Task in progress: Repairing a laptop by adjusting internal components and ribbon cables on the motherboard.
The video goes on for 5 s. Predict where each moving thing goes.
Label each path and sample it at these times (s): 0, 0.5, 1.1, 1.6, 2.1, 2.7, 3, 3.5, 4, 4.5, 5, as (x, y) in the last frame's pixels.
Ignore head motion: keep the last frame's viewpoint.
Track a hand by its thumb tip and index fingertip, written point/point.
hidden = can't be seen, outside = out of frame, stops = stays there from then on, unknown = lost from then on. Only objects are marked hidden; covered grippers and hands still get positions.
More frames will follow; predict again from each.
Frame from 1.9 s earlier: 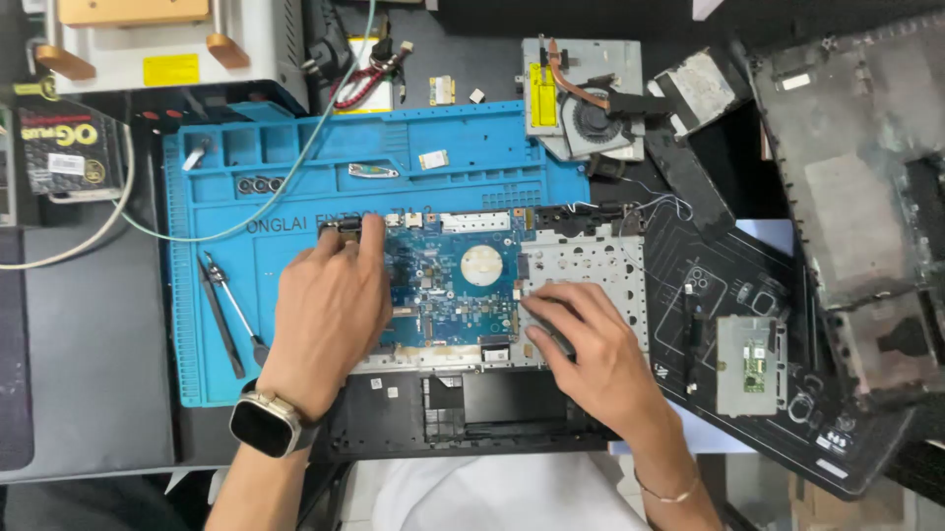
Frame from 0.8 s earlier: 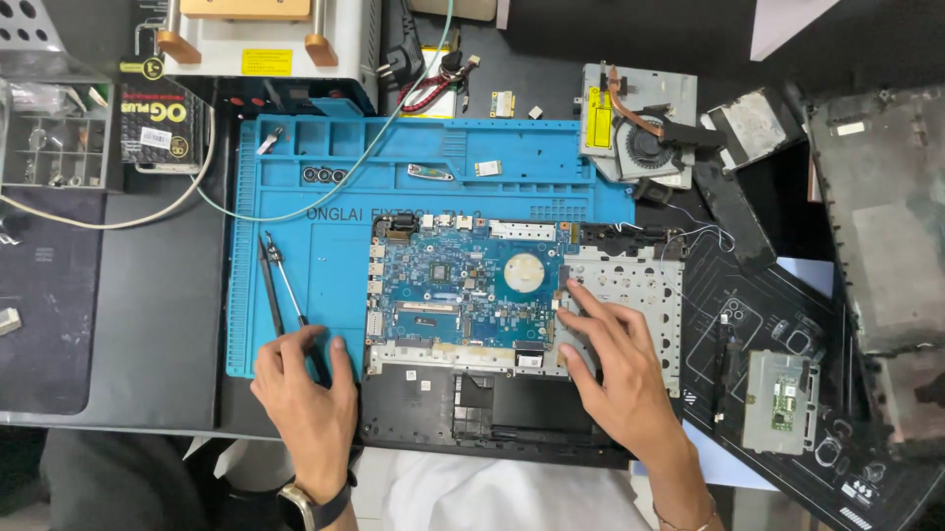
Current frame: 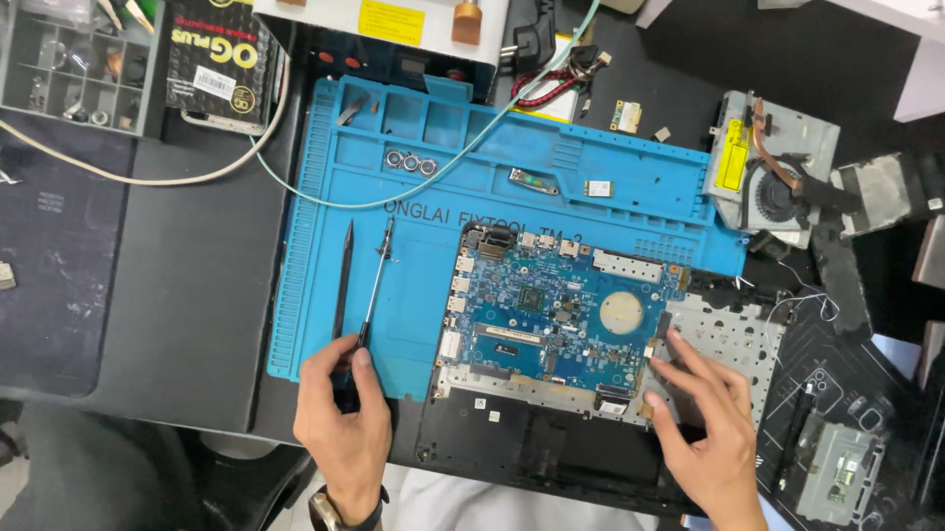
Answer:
left hand: (361, 354)/(347, 339) (371, 358)/(358, 341) (472, 354)/(439, 304) (473, 349)/(447, 299) (477, 349)/(453, 300) (510, 314)/(496, 250) (503, 312)/(495, 259) (527, 311)/(505, 255) (587, 307)/(574, 243) (598, 326)/(589, 262) (639, 402)/(643, 346)
right hand: (649, 400)/(658, 363) (642, 400)/(654, 363) (652, 407)/(682, 346) (647, 408)/(658, 353) (648, 405)/(654, 355) (647, 404)/(654, 352) (650, 402)/(657, 351) (645, 402)/(656, 350) (653, 401)/(665, 344) (648, 399)/(656, 348) (697, 383)/(718, 353)

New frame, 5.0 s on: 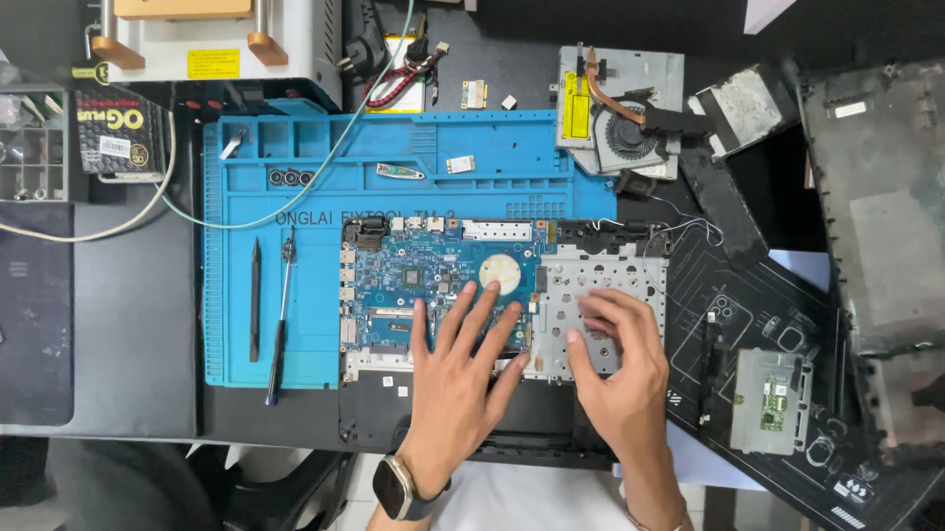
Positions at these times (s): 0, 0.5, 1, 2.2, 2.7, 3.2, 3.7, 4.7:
left hand: (523, 359)/(514, 305) (520, 354)/(516, 305) (468, 388)/(464, 338) (266, 361)/(258, 344) (263, 361)/(261, 348) (264, 360)/(259, 347) (391, 382)/(377, 343) (479, 374)/(475, 327)
right hand: (575, 332)/(586, 299) (565, 289)/(570, 273) (567, 283)/(576, 277) (546, 274)/(552, 273) (275, 254)/(278, 249) (492, 329)/(499, 279) (511, 378)/(527, 318) (526, 411)/(520, 377)

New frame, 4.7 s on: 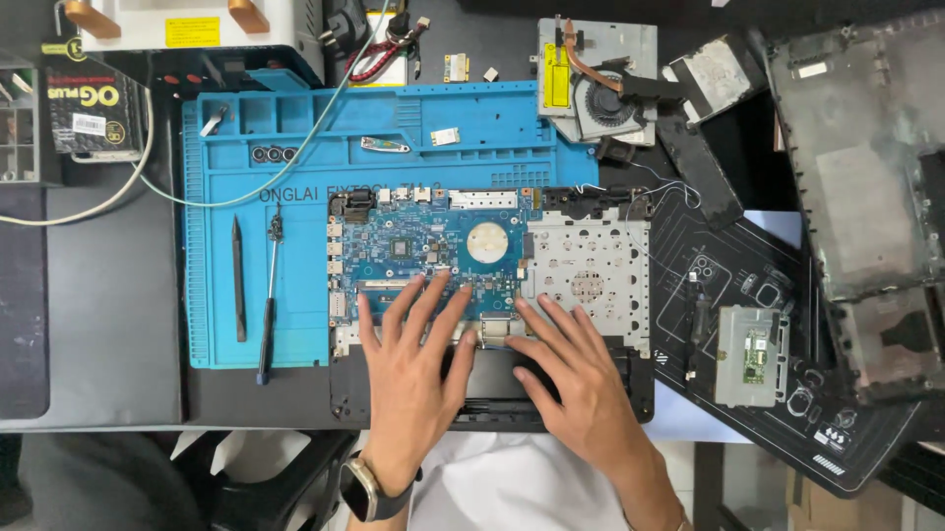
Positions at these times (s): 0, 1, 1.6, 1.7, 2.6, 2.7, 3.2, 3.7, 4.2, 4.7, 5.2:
left hand: (470, 337)/(464, 290) (479, 324)/(493, 284) (479, 333)/(486, 286) (480, 332)/(483, 288) (480, 327)/(475, 285) (479, 328)/(476, 286) (480, 368)/(488, 333) (478, 374)/(481, 343) (448, 330)/(449, 301) (452, 328)/(451, 309) (452, 333)/(449, 316)
right hand: (519, 373)/(511, 340) (549, 340)/(558, 300) (512, 283)/(529, 234) (516, 284)/(532, 236) (511, 284)/(517, 242) (511, 284)/(518, 241) (525, 283)/(537, 233) (559, 276)/(567, 230) (567, 279)/(574, 235) (513, 345)/(522, 312) (516, 358)/(513, 349)

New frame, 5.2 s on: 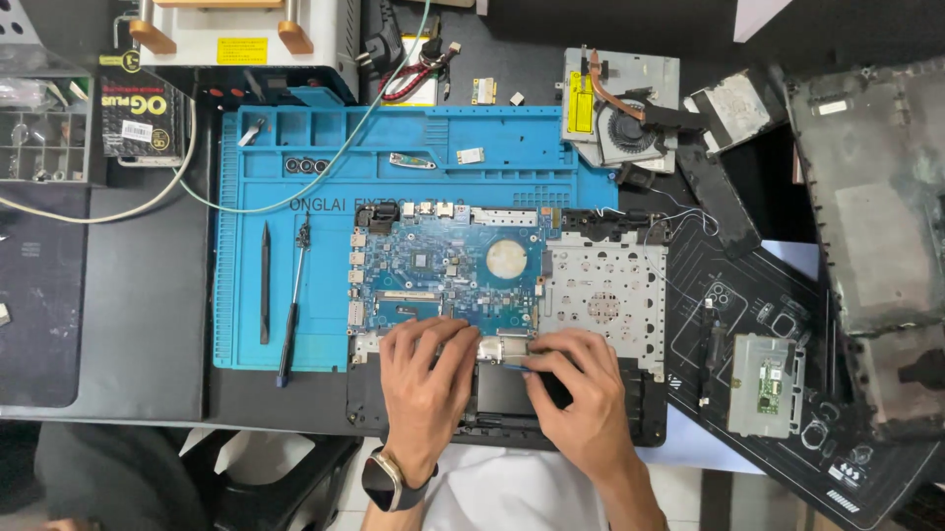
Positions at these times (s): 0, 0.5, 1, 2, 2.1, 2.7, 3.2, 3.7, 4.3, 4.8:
left hand: (473, 345)/(471, 329) (477, 349)/(473, 333) (475, 348)/(470, 334) (472, 341)/(467, 327) (475, 342)/(467, 328) (452, 343)/(437, 323) (447, 339)/(435, 326) (448, 339)/(436, 329) (448, 336)/(437, 328) (454, 339)/(452, 307)
right hand: (534, 374)/(531, 365) (534, 374)/(533, 367) (534, 375)/(533, 366) (556, 337)/(557, 324) (554, 328)/(557, 315) (540, 328)/(550, 315) (534, 328)/(548, 315) (537, 330)/(548, 317) (532, 337)/(543, 293) (528, 341)/(537, 294)

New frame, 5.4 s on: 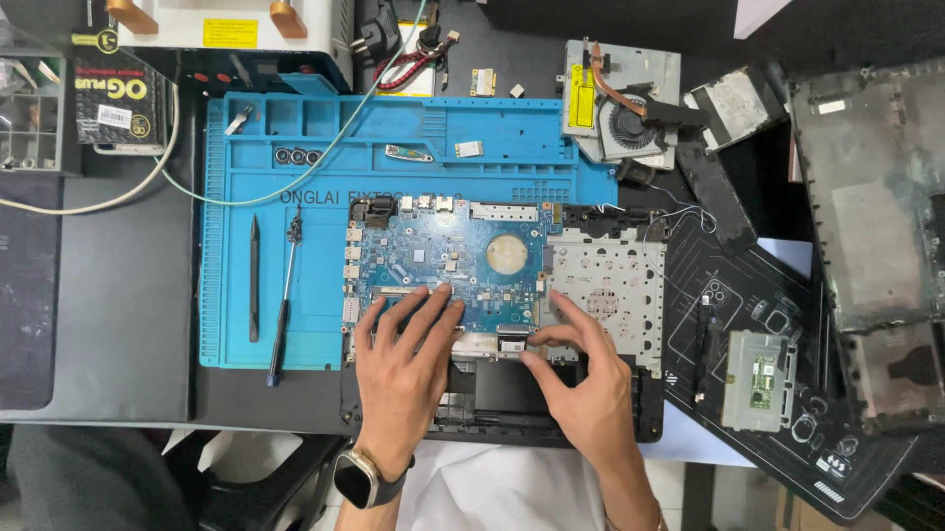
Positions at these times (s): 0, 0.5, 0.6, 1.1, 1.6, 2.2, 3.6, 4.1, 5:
left hand: (452, 335)/(457, 300) (454, 335)/(457, 303) (454, 334)/(458, 301) (448, 337)/(457, 305) (448, 337)/(457, 309) (496, 363)/(499, 329) (494, 366)/(499, 351) stops
right hand: (527, 354)/(557, 292) (530, 364)/(552, 310) (529, 363)/(548, 313) (528, 361)/(535, 330) (524, 360)/(527, 337) (529, 349)/(527, 333) (536, 345)/(526, 321) (521, 325)/(525, 314) (526, 334)/(521, 318)

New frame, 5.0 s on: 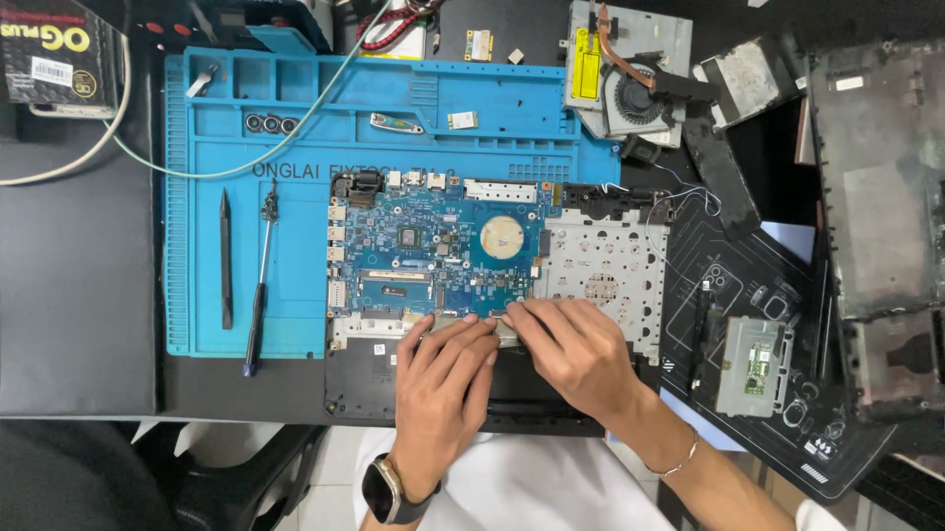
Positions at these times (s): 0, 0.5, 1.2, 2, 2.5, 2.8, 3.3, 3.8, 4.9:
right hand: (522, 321)/(517, 304) (523, 321)/(520, 307) (525, 323)/(519, 309) (536, 334)/(534, 318) (534, 341)/(531, 323) (536, 343)/(530, 323) (538, 347)/(530, 326) (534, 347)/(530, 327) (530, 351)/(530, 325)

